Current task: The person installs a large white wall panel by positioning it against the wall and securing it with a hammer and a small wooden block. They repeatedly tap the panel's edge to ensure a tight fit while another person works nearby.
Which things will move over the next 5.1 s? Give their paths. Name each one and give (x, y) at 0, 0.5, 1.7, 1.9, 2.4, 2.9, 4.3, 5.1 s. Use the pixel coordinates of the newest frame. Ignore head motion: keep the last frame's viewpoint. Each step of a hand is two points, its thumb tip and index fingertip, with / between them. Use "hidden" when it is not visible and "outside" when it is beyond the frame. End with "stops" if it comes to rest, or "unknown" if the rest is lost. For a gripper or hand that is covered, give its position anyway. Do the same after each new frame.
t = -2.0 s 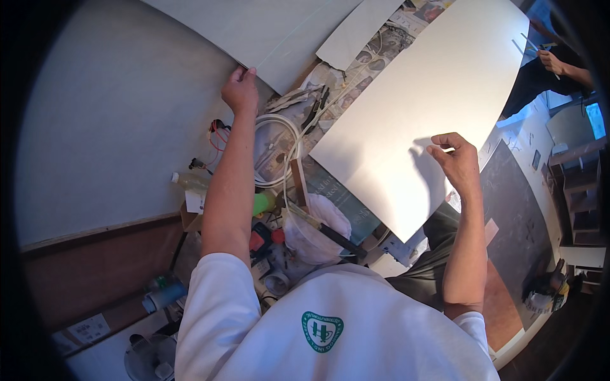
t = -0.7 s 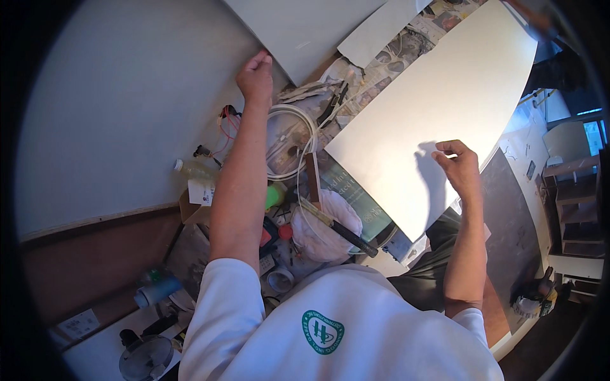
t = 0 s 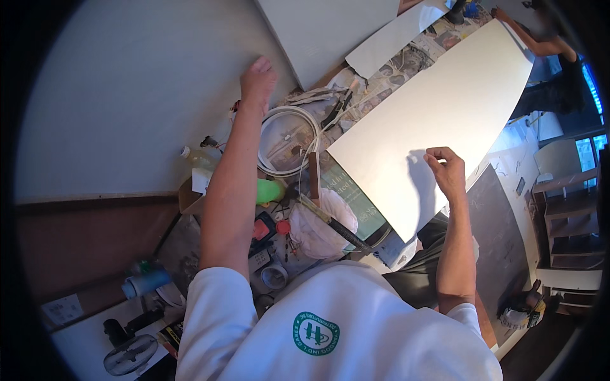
claw hammer with yellow and black handle: (326, 217) (326, 217) (330, 215) (333, 220) (358, 209) (389, 217) (400, 240) (346, 181)
small wooden block: (315, 175) (315, 175) (315, 175) (315, 175) (315, 175) (331, 166) (260, 59) (294, 77)
left hand: (275, 74)/(267, 59) (193, 58)/(226, 62) (295, 262)/(296, 252) (304, 252)/(303, 242) (332, 195)/(327, 187) (340, 183)/(332, 185) (266, 67)/(259, 60) (297, 80)/(289, 78)
right hand: (428, 156)/(431, 152) (455, 186)/(460, 183) (351, 236)/(360, 221) (355, 243)/(363, 229) (373, 239)/(386, 230) (392, 252)/(404, 252) (389, 255)/(394, 257) (354, 205)/(370, 205)

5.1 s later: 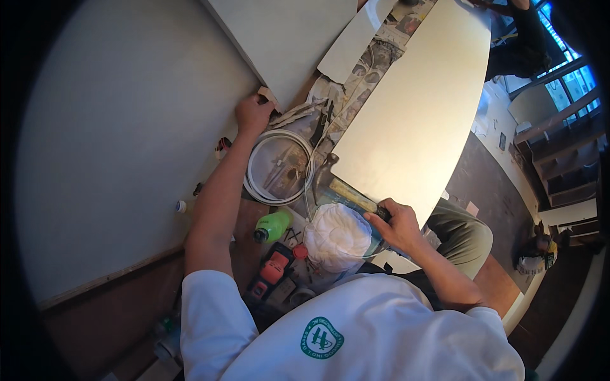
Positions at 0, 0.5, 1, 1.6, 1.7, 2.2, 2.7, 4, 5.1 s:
claw hammer with yellow and black handle: (355, 196) (302, 151) (294, 137) (285, 151) (292, 137) (294, 160) (306, 167) (296, 146) (279, 147)
left hand: (274, 102)/(264, 102) (274, 102)/(263, 100) (276, 103)/(262, 102) (273, 103)/(263, 102) (274, 102)/(264, 99) (265, 92)/(257, 85) (260, 108)/(254, 97) (264, 82)/(254, 74) (263, 84)/(252, 75)
right hand: (367, 216)/(380, 211) (318, 164)/(330, 158) (304, 151)/(313, 147) (297, 162)/(308, 159) (301, 148)/(313, 147) (306, 173)/(316, 168) (321, 183)/(332, 179) (309, 161)/(321, 158) (292, 163)/(303, 160)

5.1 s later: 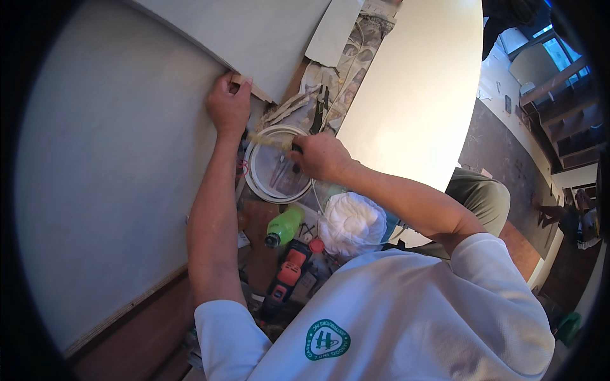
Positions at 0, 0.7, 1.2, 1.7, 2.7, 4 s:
claw hammer with yellow and black handle: (276, 142) (290, 146) (270, 159) (272, 124) (264, 161) (401, 126)
small wooden block: (252, 89) (243, 81) (243, 83) (243, 80) (237, 75) (382, 152)
left hand: (248, 80)/(235, 73) (238, 72)/(224, 66) (238, 72)/(225, 66) (239, 70)/(226, 64) (231, 64)/(217, 57) (387, 155)/(372, 134)
right hand: (292, 157)/(303, 151) (309, 161)/(320, 156) (292, 169)/(300, 161) (286, 147)/(295, 141) (287, 170)/(297, 162) (398, 175)/(398, 154)

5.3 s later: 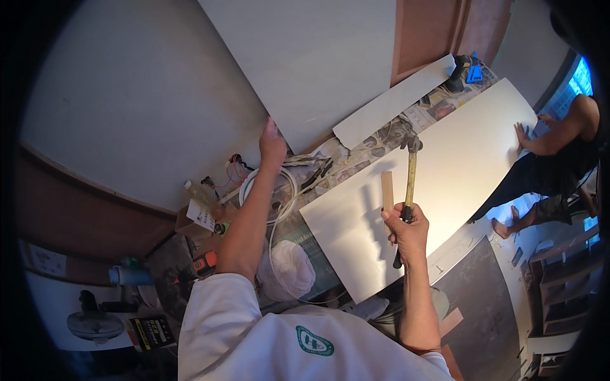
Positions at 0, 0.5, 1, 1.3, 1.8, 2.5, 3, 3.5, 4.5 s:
claw hammer with yellow and black handle: (410, 190) (376, 195) (368, 211) (362, 219) (278, 174) (209, 124) (224, 118) (206, 103) (211, 115)
small wooden block: (387, 195) (353, 205) (296, 179) (275, 130) (288, 111) (288, 117) (290, 114) (292, 108) (286, 103)
left hand: (285, 138)/(280, 116) (348, 224)/(360, 218) (288, 179)/(301, 174) (279, 141)/(279, 135) (293, 120)/(284, 114) (296, 120)/(285, 113) (295, 120)/(284, 113) (296, 121)/(285, 114) (291, 114)/(280, 106)
right hand: (384, 212)/(395, 210) (354, 224)/(367, 218) (351, 231)/(358, 238) (347, 247)/(359, 250) (295, 197)/(301, 174) (234, 109)/(217, 111) (235, 108)/(230, 107) (214, 86)/(218, 83) (219, 99)/(220, 95)

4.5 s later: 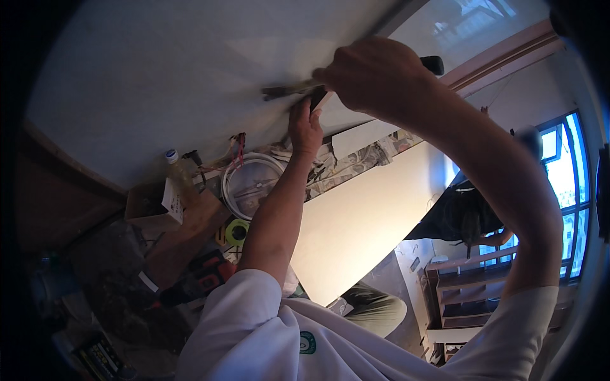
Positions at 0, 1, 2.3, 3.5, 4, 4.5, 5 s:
claw hammer with yellow and black handle: (301, 88) (321, 49) (403, 18) (411, 76) (399, 264) (405, 291) (404, 294)
small wooden block: (318, 98) (332, 84) (342, 69) (326, 70) (359, 269) (378, 319) (376, 321)
left hand: (318, 111)/(310, 98) (329, 99)/(318, 83) (340, 85)/(330, 69) (325, 81)/(315, 68) (350, 280)/(347, 261) (320, 293)/(309, 299) (301, 305)/(297, 306)
right hand: (338, 83)/(333, 77) (379, 59)/(361, 44) (455, 47)/(430, 16) (444, 117)/(448, 100) (373, 274)/(373, 265) (395, 292)/(388, 295) (393, 297)/(385, 301)

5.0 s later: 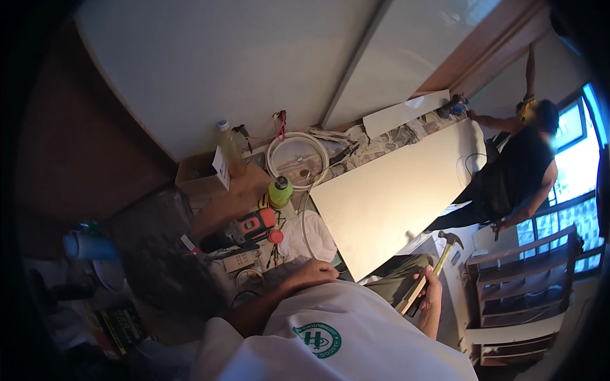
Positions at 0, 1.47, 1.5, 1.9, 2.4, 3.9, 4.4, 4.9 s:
claw hammer with yellow and black handle: (440, 264) (446, 249) (446, 248) (437, 253) (428, 261) (431, 266) (427, 271) (452, 188)
small wooden block: (413, 294) (429, 283) (429, 283) (415, 287) (405, 294) (411, 290) (400, 300) (415, 216)
left hand: (337, 274)/(334, 277) (331, 275)/(335, 279) (331, 275)/(335, 279) (331, 277)/(333, 282) (323, 281)/(318, 286) (329, 107)/(328, 98) (330, 98)/(325, 79) (406, 220)/(410, 206)
right hand: (429, 267)/(421, 273) (439, 256)/(434, 266) (439, 256)/(434, 266) (430, 257)/(423, 265) (416, 270)/(410, 275) (418, 273)/(414, 276) (411, 278)/(408, 282) (430, 194)/(428, 196)

